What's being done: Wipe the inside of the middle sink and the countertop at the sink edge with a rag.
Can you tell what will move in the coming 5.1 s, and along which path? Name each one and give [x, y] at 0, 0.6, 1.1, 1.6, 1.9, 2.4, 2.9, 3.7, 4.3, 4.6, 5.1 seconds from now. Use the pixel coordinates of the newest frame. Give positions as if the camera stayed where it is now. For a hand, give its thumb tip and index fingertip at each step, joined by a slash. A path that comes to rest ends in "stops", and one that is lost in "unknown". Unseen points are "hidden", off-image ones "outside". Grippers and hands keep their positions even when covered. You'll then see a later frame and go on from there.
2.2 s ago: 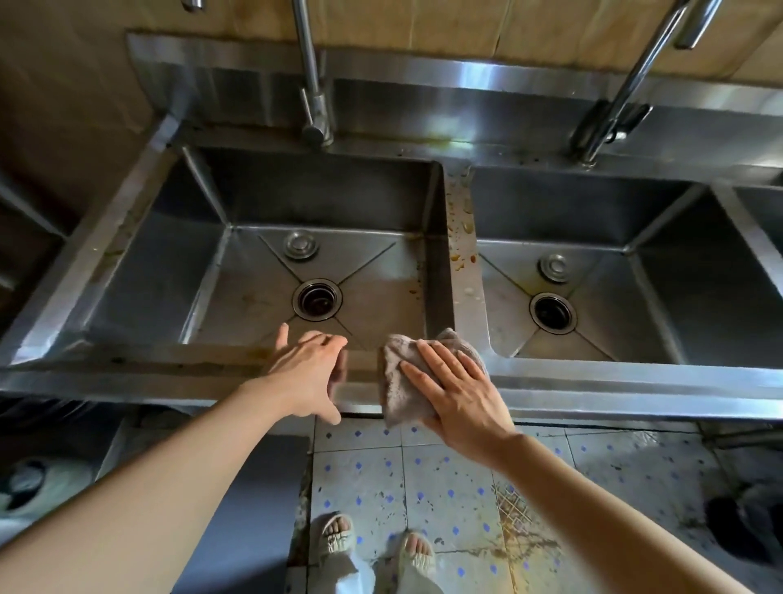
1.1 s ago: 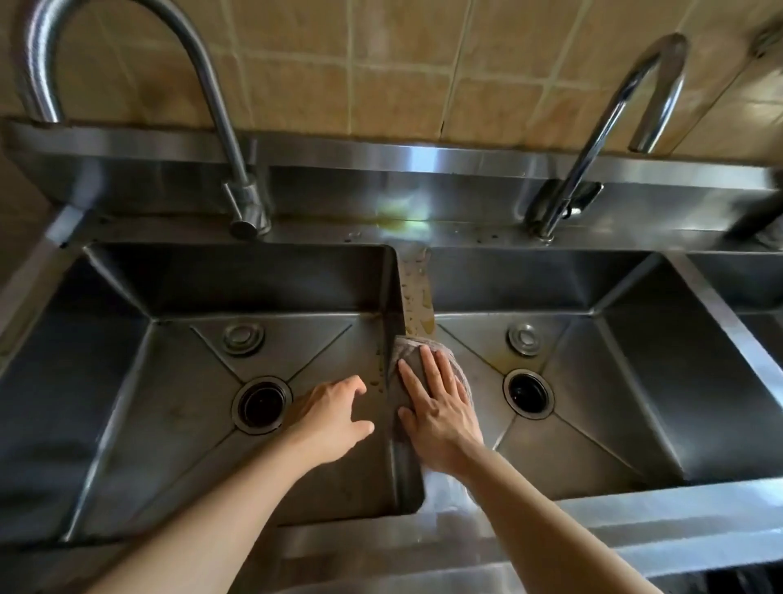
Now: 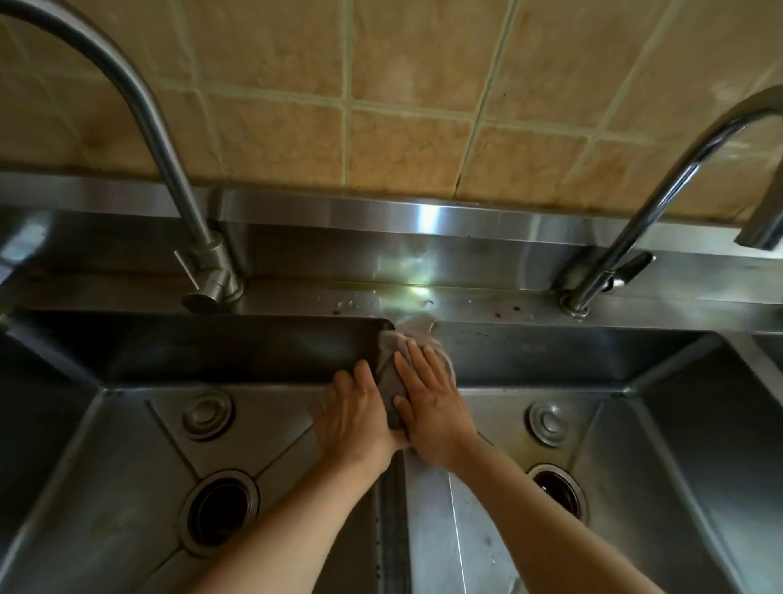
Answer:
gray-brown rag: [410, 367] [431, 309] [554, 295] [427, 295] [542, 300] [443, 297] [457, 297] [341, 291] [303, 291] [396, 300] [534, 298]
left hand: [414, 428]/[365, 360] [369, 344]/[364, 292] [371, 330]/[382, 296] [359, 319]/[369, 292] [360, 324]/[366, 288] [362, 329]/[370, 289] [264, 336]/[265, 287] [224, 353]/[231, 305] [255, 339]/[263, 294] [312, 320]/[327, 276] [327, 320]/[338, 290]
right hand: [393, 394]/[395, 345] [457, 302]/[437, 296] [530, 299]/[546, 286] [402, 304]/[395, 282] [513, 316]/[527, 283] [419, 310]/[418, 280] [429, 313]/[434, 277] [330, 313]/[321, 273] [295, 320]/[279, 276] [387, 305]/[386, 278] [514, 319]/[520, 283]

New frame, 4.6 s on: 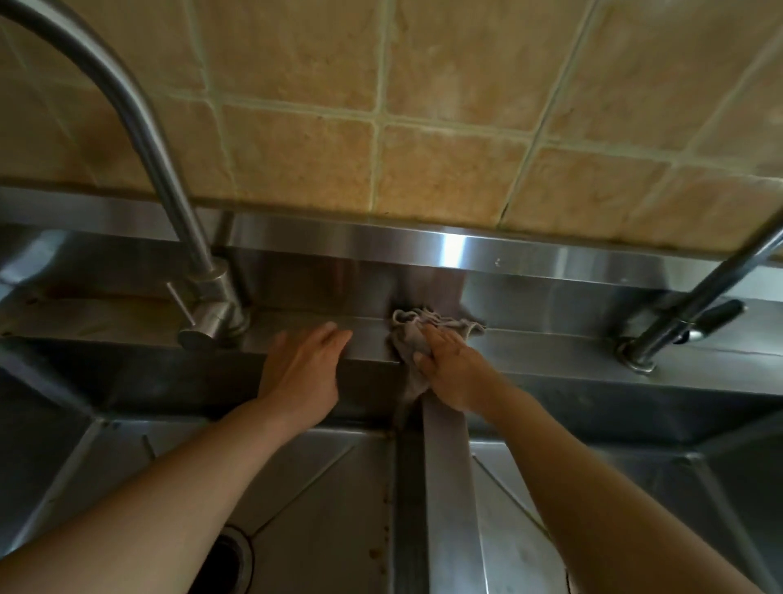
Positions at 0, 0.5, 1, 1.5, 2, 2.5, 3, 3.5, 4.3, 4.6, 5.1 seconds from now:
gray-brown rag: [426, 343] [590, 349] [669, 300] [493, 261] [621, 252] [551, 265] [461, 289] [608, 315] [398, 294] [530, 263] [477, 265]
left hand: [328, 364]/[348, 313] [346, 365]/[360, 329] [340, 362]/[350, 321] [321, 374]/[345, 319] [319, 367]/[346, 318] [324, 368]/[346, 323] [324, 373]/[347, 317] [288, 376]/[308, 326] [241, 405]/[259, 327] [241, 402]/[264, 325] [228, 403]/[241, 327]
right hand: [416, 349]/[415, 316] [565, 373]/[573, 330] [657, 300]/[680, 295] [480, 287]/[493, 255] [586, 275]/[641, 238] [538, 259]/[556, 242] [455, 297]/[459, 286] [560, 310]/[630, 311] [410, 294]/[421, 287] [509, 263]/[544, 245] [459, 287]/[489, 246]

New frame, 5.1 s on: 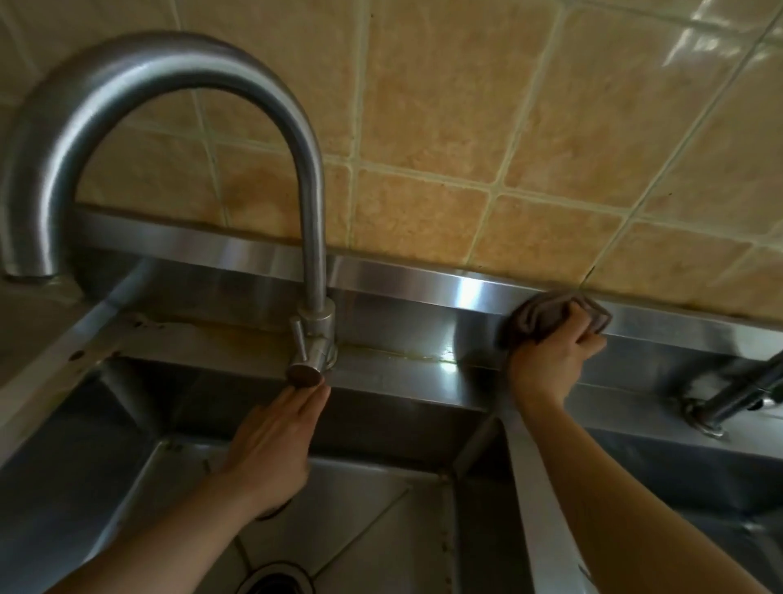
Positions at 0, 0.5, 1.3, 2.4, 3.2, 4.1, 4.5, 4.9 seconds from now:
gray-brown rag: [553, 321] [373, 333] [368, 352] outside outside outside outside outside
left hand: [314, 440]/[330, 366] [272, 454]/[294, 386] [248, 482]/[264, 414] outside unknown
right hand: [536, 340]/[565, 304] [372, 349]/[376, 330] [341, 384]/[343, 346] outside unknown

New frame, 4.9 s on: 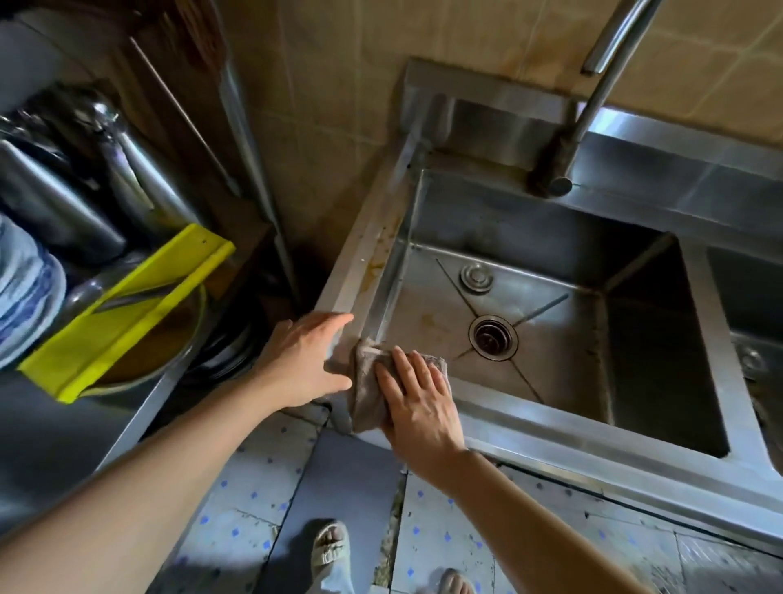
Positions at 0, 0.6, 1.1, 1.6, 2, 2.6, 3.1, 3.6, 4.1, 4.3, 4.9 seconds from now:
gray-brown rag: [389, 385] [324, 340] [361, 229] [363, 214] [378, 190] [396, 156] [415, 103] [454, 156] [509, 176] [517, 142] [444, 131]
left hand: [352, 374]/[351, 303] [279, 318]/[280, 280] [325, 271]/[312, 247] [347, 266]/[327, 234] [360, 246]/[340, 197] [375, 199]/[353, 163] [382, 174]/[377, 136] [393, 167]/[402, 138] [396, 171]/[404, 142] stops
right hand: [383, 431]/[385, 376] [287, 366]/[324, 310] [342, 237]/[368, 203] [349, 224]/[374, 198] [361, 192]/[382, 172] [385, 160]/[399, 142] [425, 112]/[425, 92] [452, 171]/[453, 149] [503, 192]/[514, 181] [515, 153]/[527, 137] [462, 126]/[469, 123]

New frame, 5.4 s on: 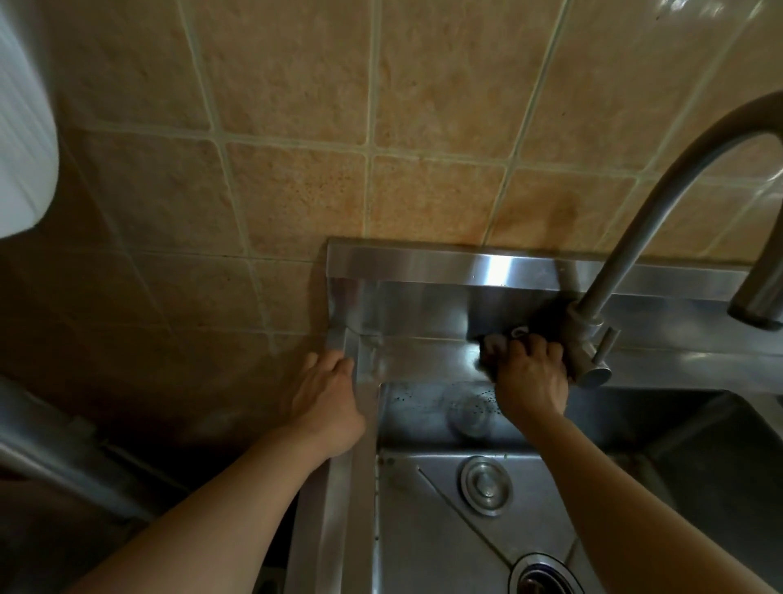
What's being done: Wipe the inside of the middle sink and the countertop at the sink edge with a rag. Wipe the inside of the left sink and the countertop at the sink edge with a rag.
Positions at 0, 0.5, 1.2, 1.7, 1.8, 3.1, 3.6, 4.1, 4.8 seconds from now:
gray-brown rag: [508, 350] [382, 368] [501, 383] [576, 546] [604, 574] outside outside [583, 584] outside
left hand: [350, 406]/[356, 352] [339, 407]/[338, 349] [352, 450]/[359, 397] [482, 554]/[470, 487] [509, 590]/[485, 519] [628, 548]/[621, 543] [586, 562]/outside [553, 543]/[565, 571] [576, 549]/[580, 578]
right hand: [507, 363]/[516, 349] [371, 385]/[357, 341] [506, 405]/[505, 361] [581, 555]/[588, 495] [609, 576]/[604, 525] [665, 548]/[620, 558] outside [572, 536]/[561, 576] [549, 582]/outside

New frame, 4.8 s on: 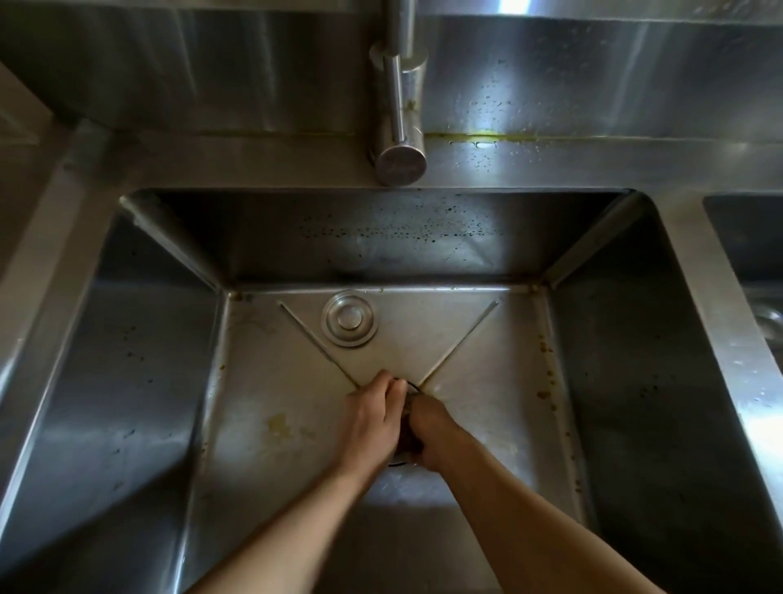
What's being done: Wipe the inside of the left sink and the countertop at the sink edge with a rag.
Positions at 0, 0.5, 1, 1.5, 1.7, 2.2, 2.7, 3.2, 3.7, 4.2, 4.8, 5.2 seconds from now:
gray-brown rag: [407, 419] [392, 406] [397, 412] [411, 412] [407, 414] [394, 413] [404, 399] [408, 415] [414, 418] [414, 427] [377, 384] [393, 402]
left hand: [402, 374]/[400, 399] [387, 389]/[389, 406] [375, 382]/[386, 396] [402, 370]/[400, 398] [406, 369]/[399, 398] [363, 368]/[402, 409] [389, 369]/[400, 386] [401, 367]/[394, 393] [420, 366]/[401, 392] [434, 374]/[412, 398] [350, 341]/[359, 369] [359, 372]/[363, 400]
right hand: [390, 402]/[378, 415] [403, 378]/[412, 337] [409, 364]/[407, 400] [389, 387]/[380, 400] [386, 388]/[376, 404] [382, 370]/[394, 395] [406, 361]/[409, 390] [393, 389]/[399, 407] [385, 404]/[404, 419] [387, 413]/[403, 428] [415, 400]/[396, 406] [415, 423]/[401, 416]

